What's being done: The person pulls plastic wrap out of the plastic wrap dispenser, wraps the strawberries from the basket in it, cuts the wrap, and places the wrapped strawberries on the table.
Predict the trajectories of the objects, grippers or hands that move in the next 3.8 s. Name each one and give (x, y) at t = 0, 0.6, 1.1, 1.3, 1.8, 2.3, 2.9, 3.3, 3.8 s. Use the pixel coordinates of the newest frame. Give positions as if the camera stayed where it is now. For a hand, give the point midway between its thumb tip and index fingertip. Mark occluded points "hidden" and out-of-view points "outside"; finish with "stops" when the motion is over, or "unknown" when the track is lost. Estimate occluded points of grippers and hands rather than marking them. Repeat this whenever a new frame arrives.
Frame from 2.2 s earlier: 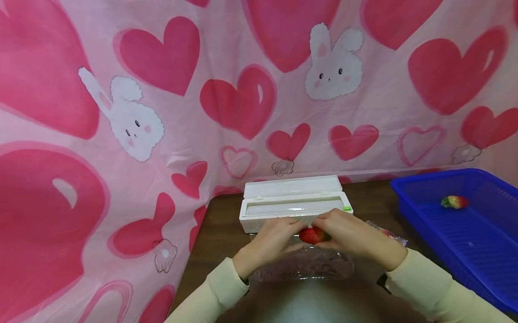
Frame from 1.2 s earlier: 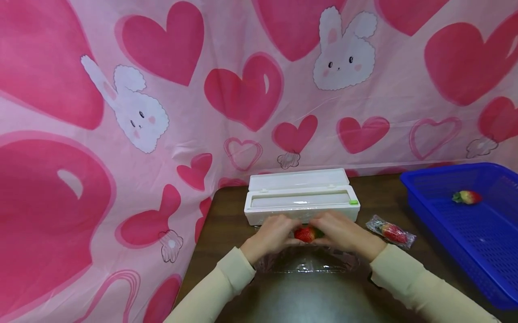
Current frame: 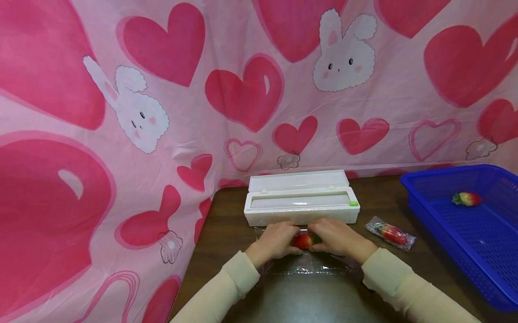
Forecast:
clear plastic wrap sheet: (306, 253) (306, 251) (306, 248) (305, 248) (306, 246) (305, 239) stops
left hand: (300, 248) (264, 275) (257, 274) (258, 271) (258, 268) (257, 248) (257, 237) (257, 239) (259, 242)
right hand: (312, 245) (355, 272) (359, 270) (359, 267) (358, 266) (355, 247) (349, 232) (350, 232) (348, 238)

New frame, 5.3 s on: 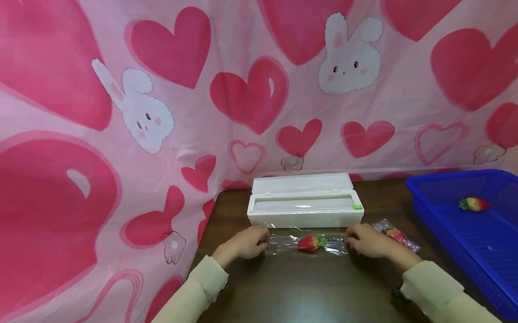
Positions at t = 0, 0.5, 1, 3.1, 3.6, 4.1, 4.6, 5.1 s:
red strawberry with green leaves: (310, 243) (309, 244) (310, 244) (305, 234) stops
clear plastic wrap sheet: (308, 242) (309, 242) (309, 245) (308, 234) (308, 232) (311, 236) (310, 242) (310, 242)
left hand: (270, 245) (282, 253) (258, 250) (265, 231) (282, 238) (262, 237) (283, 225) (339, 214)

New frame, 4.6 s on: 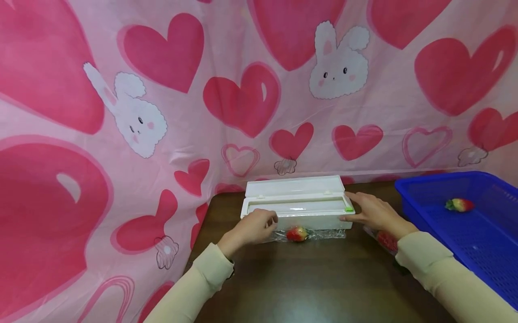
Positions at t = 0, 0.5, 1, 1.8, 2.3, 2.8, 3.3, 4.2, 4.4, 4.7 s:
green sliding cutter tab: (349, 209) (349, 209) (347, 210) (345, 211) (289, 212) (245, 214) stops
left hand: (276, 227) (330, 215) (353, 211) (345, 212) (292, 214) (249, 215) (248, 220) (249, 220) (248, 219) (262, 240)
right hand: (344, 207) (345, 209) (349, 217) (344, 211) (345, 210) (346, 209) (344, 210) (348, 209) (356, 210) (347, 234)

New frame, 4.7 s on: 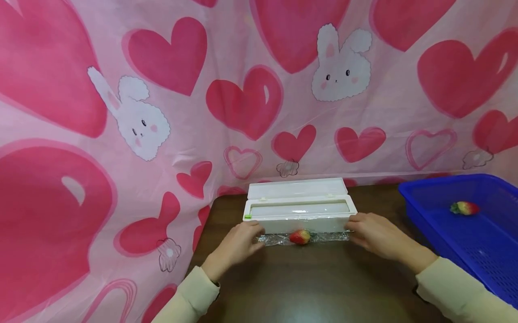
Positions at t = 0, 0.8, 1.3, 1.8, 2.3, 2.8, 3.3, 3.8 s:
red strawberry with green leaves: (300, 237) (301, 236) (303, 252) (306, 261) (307, 261) (306, 256) (305, 253) (305, 246)
clear plastic wrap sheet: (304, 238) (303, 236) (304, 248) (306, 256) (307, 254) (309, 254) (310, 253) (310, 248)
left hand: (264, 242) (268, 245) (266, 260) (267, 270) (265, 269) (263, 262) (263, 255) (264, 250)
right hand: (350, 237) (346, 241) (351, 257) (353, 268) (354, 268) (358, 266) (355, 258) (351, 247)

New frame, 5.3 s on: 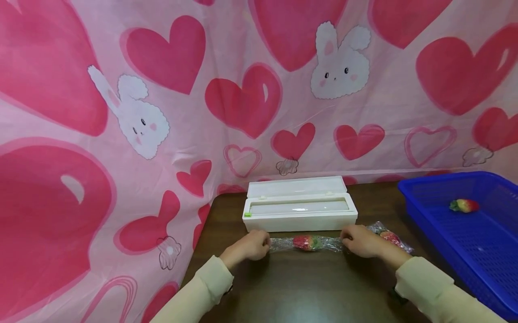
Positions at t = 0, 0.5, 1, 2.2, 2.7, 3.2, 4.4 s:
left hand: (270, 249) (272, 250) (250, 249) (289, 246) (293, 249) (307, 244) (305, 238)

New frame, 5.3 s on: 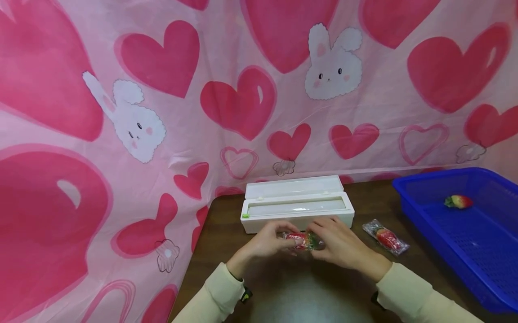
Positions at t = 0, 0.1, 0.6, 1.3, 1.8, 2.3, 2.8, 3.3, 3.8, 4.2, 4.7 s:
red strawberry with green leaves: (300, 240) (298, 238) (299, 235) (301, 237) (304, 240) (305, 243) (309, 242) (308, 243) (308, 245) (324, 236) (367, 239)
clear plastic wrap sheet: (301, 240) (300, 238) (302, 235) (304, 237) (306, 240) (305, 243) (308, 242) (307, 243) (307, 245) (322, 236) (364, 239)
left hand: (301, 242) (299, 239) (301, 236) (303, 234) (302, 240) (304, 244) (305, 243) (301, 246) (303, 249) (275, 231) (253, 226)
right hand: (308, 245) (309, 238) (312, 236) (306, 232) (306, 235) (308, 249) (313, 249) (311, 251) (311, 252) (326, 243) (375, 251)

